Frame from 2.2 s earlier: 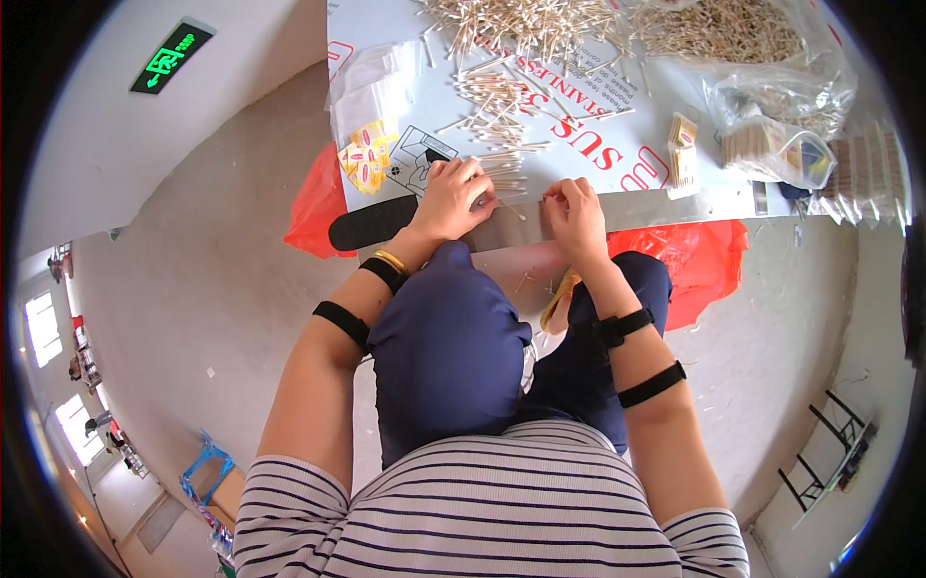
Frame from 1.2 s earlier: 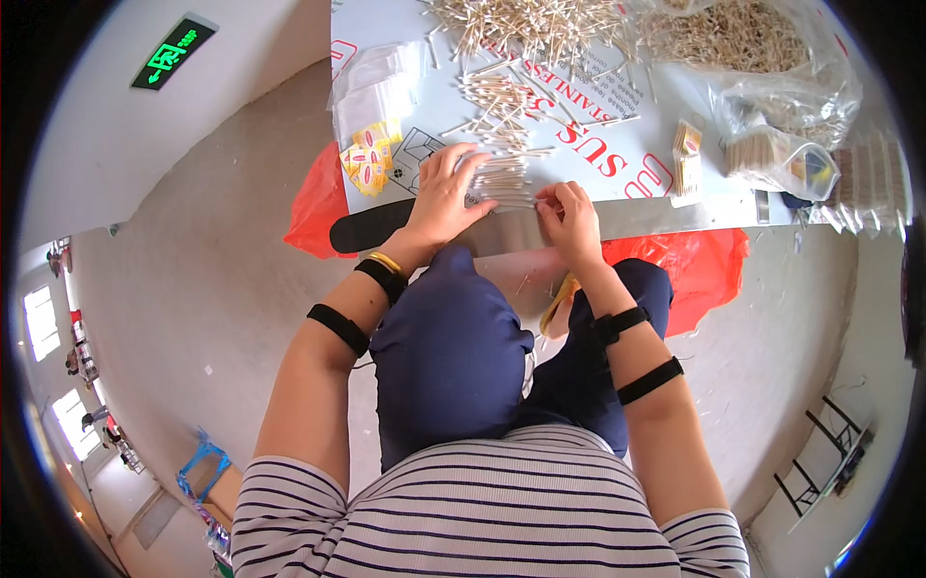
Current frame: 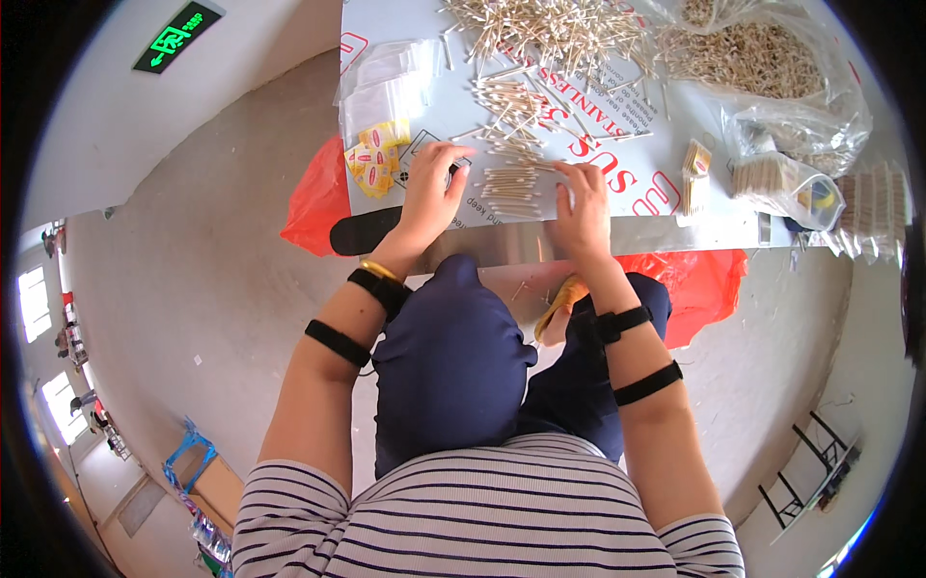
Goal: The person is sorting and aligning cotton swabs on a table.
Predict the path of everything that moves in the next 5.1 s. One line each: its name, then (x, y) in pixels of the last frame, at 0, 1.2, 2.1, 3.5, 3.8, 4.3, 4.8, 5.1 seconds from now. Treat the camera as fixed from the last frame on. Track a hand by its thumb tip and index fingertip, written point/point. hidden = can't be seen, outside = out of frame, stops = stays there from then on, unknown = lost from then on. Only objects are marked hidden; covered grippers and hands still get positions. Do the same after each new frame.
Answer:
left hand: (469, 172)/(475, 161) (511, 219)/(514, 176) (508, 219)/(518, 177) (516, 223)/(522, 174) (515, 223)/(523, 175) (517, 222)/(519, 174) (516, 222)/(515, 170) (517, 220)/(511, 165)
right hand: (561, 188)/(556, 164) (565, 177)/(559, 164) (560, 167)/(560, 159) (538, 155)/(538, 150) (534, 163)/(535, 156) (563, 189)/(555, 161) (530, 212)/(546, 167) (529, 208)/(541, 163)

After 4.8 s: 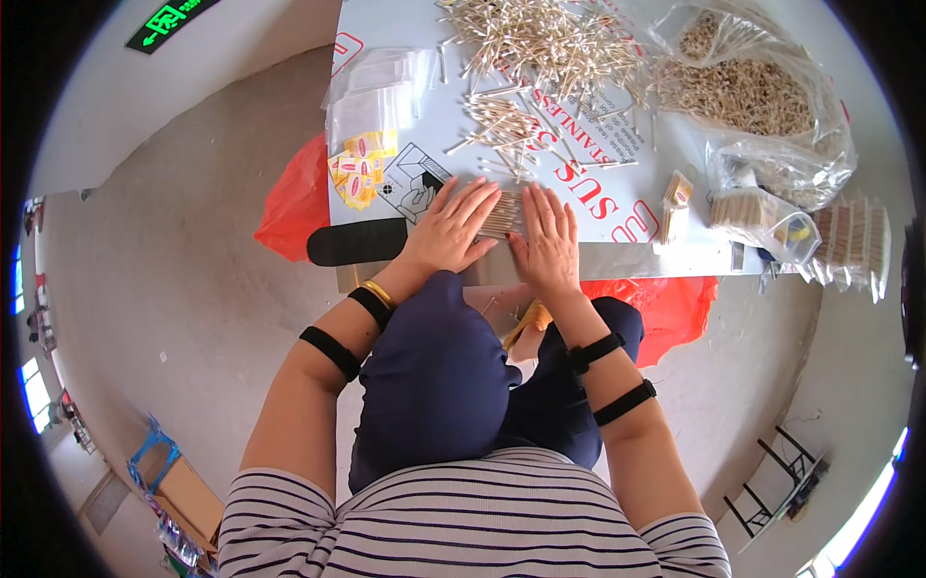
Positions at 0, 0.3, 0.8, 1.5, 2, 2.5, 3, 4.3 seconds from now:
right hand: (509, 232)/(528, 188) (508, 228)/(524, 184) (509, 227)/(527, 183) (488, 232)/(531, 186) (498, 248)/(536, 203) (493, 249)/(532, 204) (503, 243)/(540, 198) (567, 173)/(566, 171)

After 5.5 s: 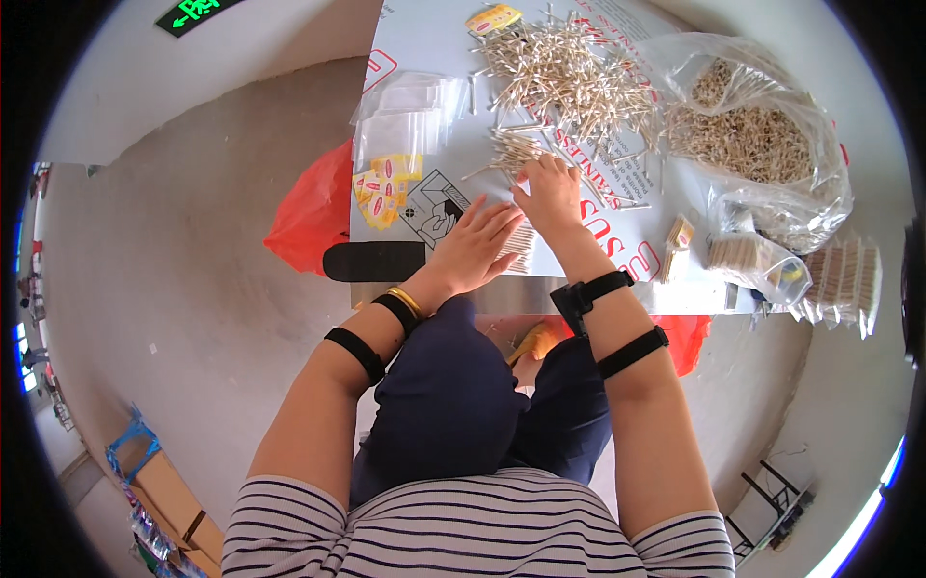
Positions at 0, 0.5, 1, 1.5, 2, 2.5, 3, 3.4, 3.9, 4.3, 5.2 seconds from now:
single cotton swab: hidden hidden hidden hidden hidden hidden hidden hidden hidden (543, 166) (571, 169)
left hand: (516, 255)/(520, 214) (515, 253)/(518, 217) (514, 254)/(518, 216) (515, 253)/(523, 208) (516, 248)/(512, 195) (516, 247)/(515, 197) (517, 245)/(514, 195) (516, 247)/(516, 199) (517, 248)/(517, 202) (515, 249)/(514, 204) (424, 157)/(435, 119)
right hand: (519, 187)/(526, 181) (532, 202)/(529, 199) (520, 186)/(521, 180) (564, 183)/(570, 182) (665, 303)/(669, 300) (572, 193)/(574, 192) (656, 292)/(662, 289) (525, 161)/(524, 159) (539, 168)/(538, 163) (552, 169)/(548, 167) (575, 168)/(569, 174)

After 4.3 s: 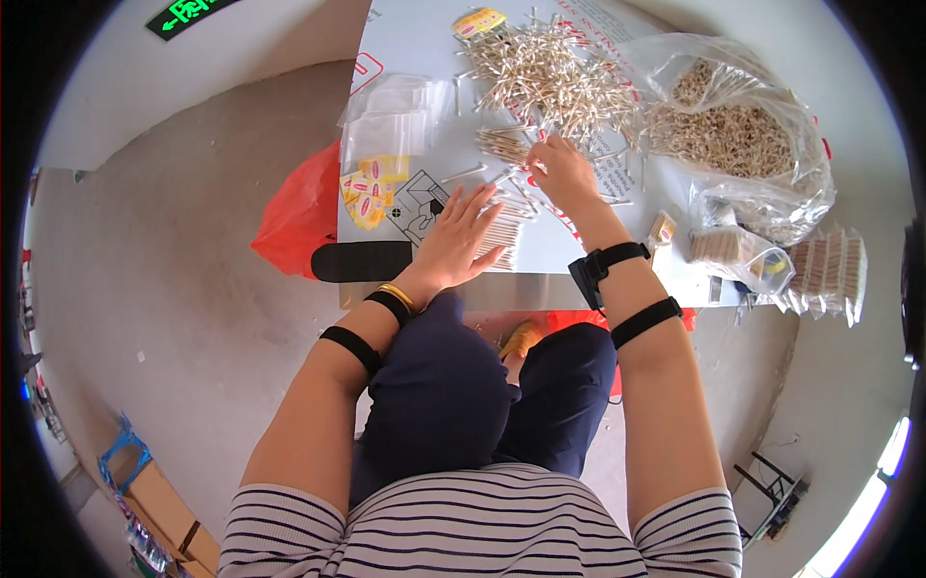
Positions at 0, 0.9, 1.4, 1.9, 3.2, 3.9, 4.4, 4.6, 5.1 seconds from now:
single cotton swab: (530, 165) (558, 167) (579, 361) (605, 457) hidden hidden hidden hidden hidden
left hand: (503, 247)/(501, 203) (414, 156)/(425, 119) (551, 368)/(555, 322) (568, 448)/(569, 426) (479, 481)/(484, 447) (482, 200)/(479, 186) (462, 198)/(458, 193) (460, 189)/(455, 186) (486, 181)/(484, 175)
right hand: (538, 168)/(534, 166) (562, 166)/(555, 172) (622, 383)/(605, 380) (611, 483)/(630, 482) (578, 403)/(582, 402) (522, 255)/(523, 239) (517, 206)/(510, 198) (516, 214)/(511, 206) (524, 205)/(526, 199)

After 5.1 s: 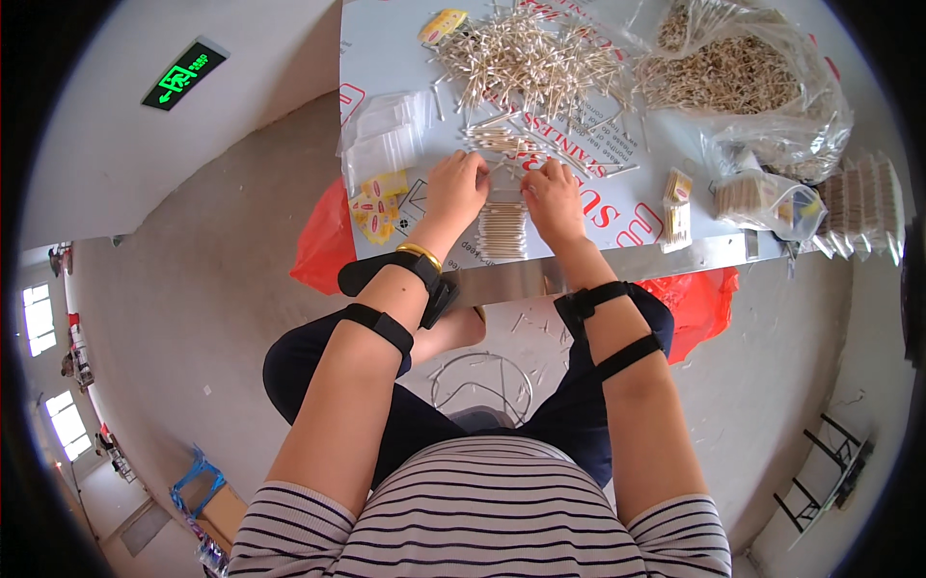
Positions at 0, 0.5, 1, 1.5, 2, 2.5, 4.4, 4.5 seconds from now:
left hand: (485, 177)/(480, 172) (490, 179)/(486, 178) (497, 190)/(494, 185) (453, 180)/(449, 177) (492, 174)/(492, 171) (496, 178)/(494, 176) (506, 210)/(507, 178) (501, 208)/(500, 176)
right hand: (527, 193)/(526, 186) (537, 190)/(541, 182) (526, 180)/(533, 171) (511, 177)/(513, 171) (555, 182)/(555, 171) (554, 194)/(559, 184) (551, 233)/(552, 204) (545, 237)/(552, 204)

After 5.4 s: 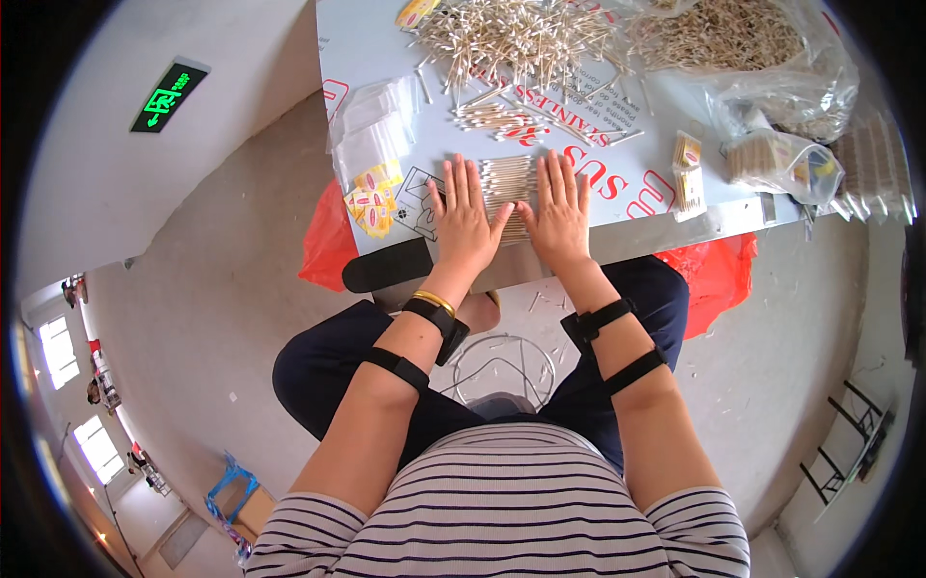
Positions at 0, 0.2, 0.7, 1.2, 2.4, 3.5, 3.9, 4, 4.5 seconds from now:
left hand: (508, 204)/(464, 161) (505, 205)/(462, 162) (511, 211)/(471, 164) (524, 214)/(507, 163) (520, 180)/(513, 138) (525, 172)/(511, 121) unknown
right hand: (517, 201)/(545, 157) (520, 206)/(547, 161) (521, 210)/(549, 167) (520, 222)/(534, 178) (535, 230)/(557, 180) (560, 203)/(571, 171) unknown

